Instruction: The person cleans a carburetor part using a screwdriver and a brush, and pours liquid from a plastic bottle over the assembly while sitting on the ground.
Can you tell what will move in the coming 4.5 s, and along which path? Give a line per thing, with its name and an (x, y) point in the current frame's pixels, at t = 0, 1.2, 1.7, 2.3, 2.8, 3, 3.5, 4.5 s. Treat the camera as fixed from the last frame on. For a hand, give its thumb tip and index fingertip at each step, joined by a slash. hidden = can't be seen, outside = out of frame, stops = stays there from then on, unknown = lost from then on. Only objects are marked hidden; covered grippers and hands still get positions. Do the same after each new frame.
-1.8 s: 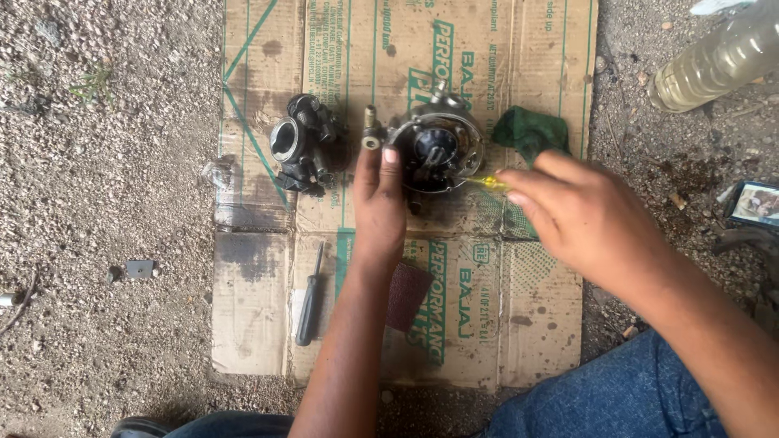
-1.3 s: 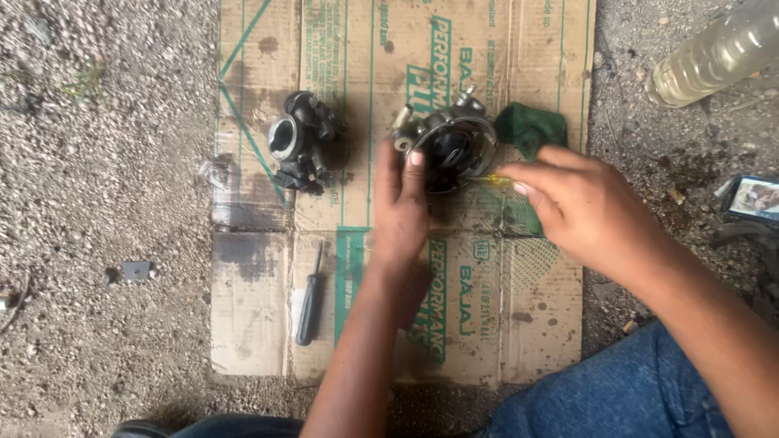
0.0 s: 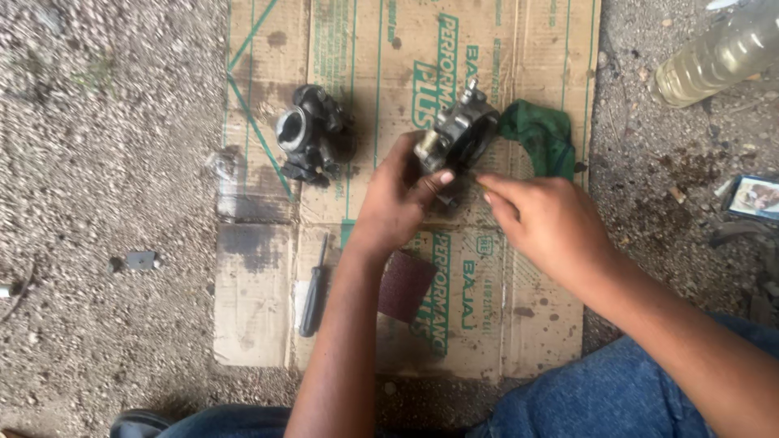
yellow-handled screwdriver: (489, 185) hidden (480, 190) (476, 197) (489, 196) (477, 187) stops

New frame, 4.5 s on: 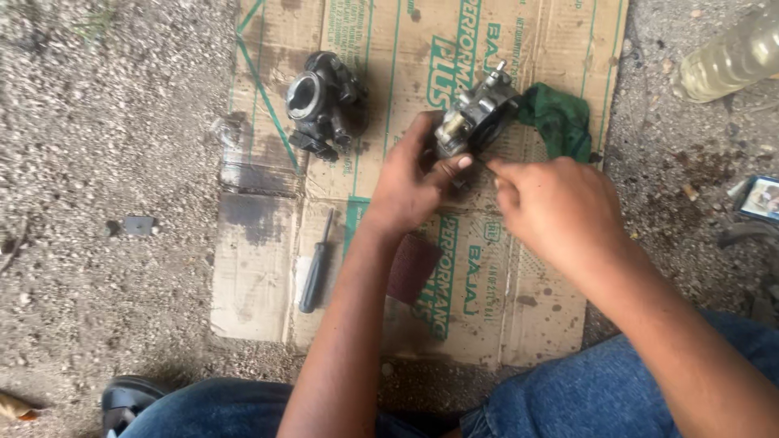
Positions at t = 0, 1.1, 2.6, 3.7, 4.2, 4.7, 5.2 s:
round metal carburetor housing: (480, 117) (481, 116) (479, 114) (456, 125) (460, 123) (470, 128) (472, 122)
yellow-handled screwdriver: (497, 172) hidden hidden (541, 164) (525, 181) (525, 168) (523, 170)
left hand: (469, 161)/(452, 119) (472, 161)/(452, 117) (470, 158)/(452, 114) (427, 149)/(422, 125) (430, 151)/(423, 129) (441, 151)/(436, 127) (440, 143)/(434, 123)
right hand: (509, 187)/(496, 174) (497, 205)/(492, 172) (495, 211)/(489, 172) (544, 177)/(530, 147) (521, 185)/(509, 166) (518, 178)/(513, 165) (517, 179)/(512, 163)

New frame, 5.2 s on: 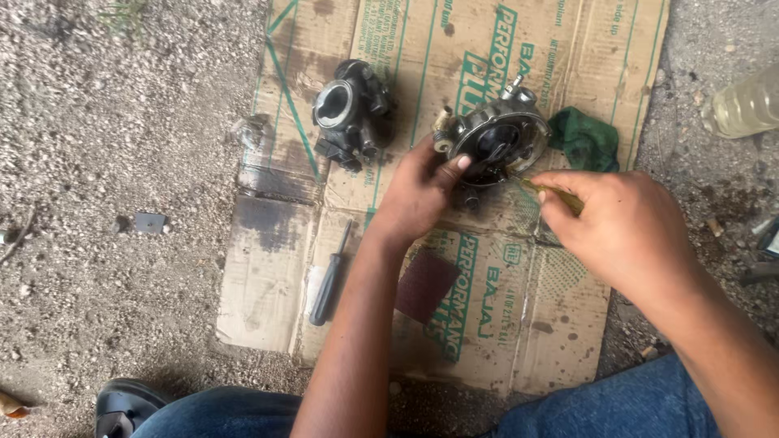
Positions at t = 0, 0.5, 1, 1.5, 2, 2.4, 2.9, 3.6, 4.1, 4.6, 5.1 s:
round metal carburetor housing: (499, 141) (485, 139) (480, 147) (491, 160) (501, 164) (501, 165) (497, 161) (500, 159) (502, 161) (497, 164) (492, 159)
yellow-handled screwdriver: (550, 192) (547, 193) (547, 216) (556, 225) (550, 213) (554, 213) (548, 206) (532, 220) (550, 274) stops
clear plastic bottle: (745, 105) (745, 105) (745, 105) (745, 105) (745, 105) (745, 105) (745, 105) (745, 105) (745, 105) outside outside
left hand: (466, 160)/(460, 139) (446, 141)/(434, 132) (428, 144)/(447, 145) (442, 151)/(456, 142) (459, 155)/(470, 147) (463, 154)/(472, 145) (462, 152)/(463, 140) (464, 152)/(468, 142) (464, 156)/(446, 141) (461, 159)/(443, 143) (460, 149)/(443, 136)
right hand: (544, 201)/(538, 185) (542, 199)/(532, 181) (545, 230)/(537, 200) (551, 234)/(551, 210) (558, 226)/(538, 204) (569, 225)/(547, 205) (576, 216)/(554, 197) (542, 233)/(532, 213) (599, 258)/(585, 242) outside outside

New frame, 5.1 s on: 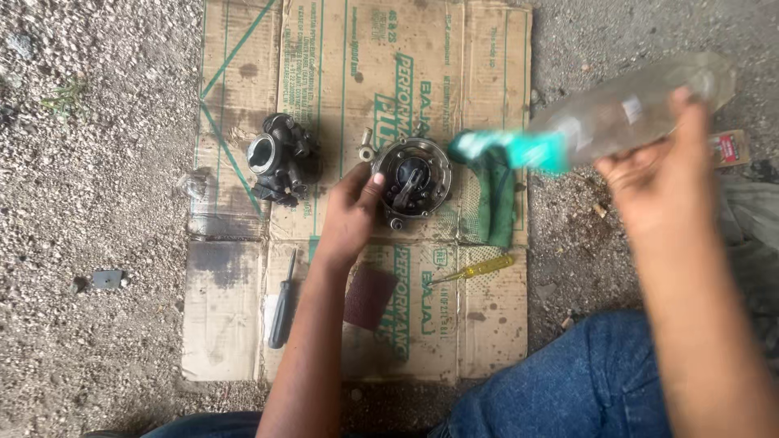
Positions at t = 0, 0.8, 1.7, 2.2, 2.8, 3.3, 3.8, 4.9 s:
clear plastic bottle: (628, 112) (545, 113) (534, 115) (528, 115) (522, 115) stops
left hand: (380, 174)/(368, 164) (384, 175)/(376, 165) (382, 175)/(380, 164) (380, 172)/(381, 162) (380, 174)/(385, 165) (380, 173)/(376, 161) stops
right hand: (696, 98)/(666, 96) (558, 131)/(622, 90) (562, 113)/(590, 91) (556, 110)/(577, 94) (553, 112)/(566, 99) (552, 103)/(560, 106) (552, 104)/(558, 103) (559, 102)/(563, 100)

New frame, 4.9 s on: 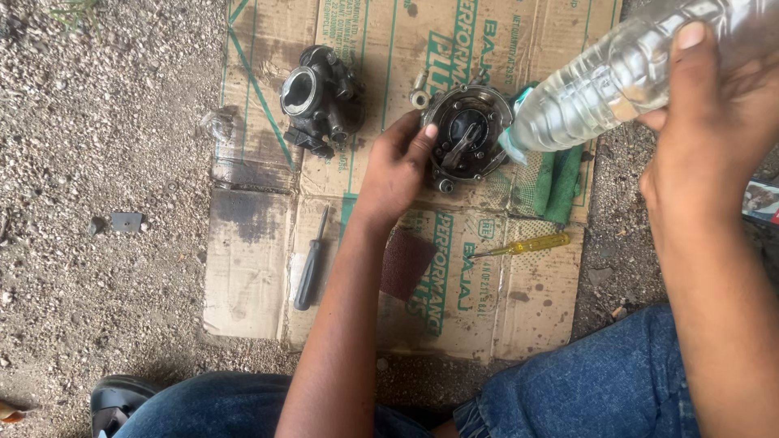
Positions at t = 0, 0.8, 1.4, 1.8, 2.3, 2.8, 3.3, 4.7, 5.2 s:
yellow-handled screwdriver: (526, 246) (526, 246) (526, 246) (526, 246) (521, 248) (573, 183) hidden (534, 155) (549, 190)
clear plastic bottle: (639, 71) (755, 60) outside outside stops
right hand: (689, 53)/(690, 52) (749, 49)/(679, 70) outside/(697, 76) (774, 83)/(748, 86) (536, 261)/(526, 234) (583, 197)/(573, 182) (522, 148)/(541, 163) (531, 132)/(550, 133) (543, 279)/(565, 277)

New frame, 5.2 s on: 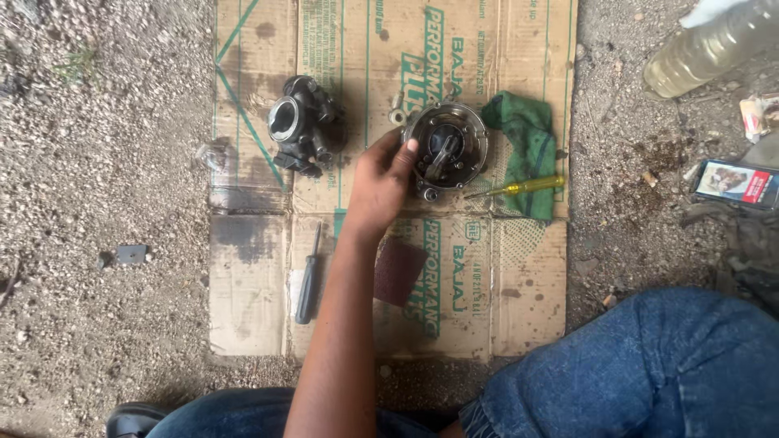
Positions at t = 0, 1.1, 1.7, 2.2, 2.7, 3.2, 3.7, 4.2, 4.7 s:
yellow-handled screwdriver: (521, 186) (521, 186) (524, 192) (565, 109) (513, 141) (499, 149) (503, 144) (559, 111) (526, 134)
right hand: (521, 276)/(541, 272) (578, 309)/(595, 275) (540, 198)/(533, 167) (563, 121)/(562, 109) (514, 129)/(520, 132) (501, 134)/(505, 138) (506, 128)/(507, 134) (566, 93)/(568, 100) (518, 131)/(532, 132)

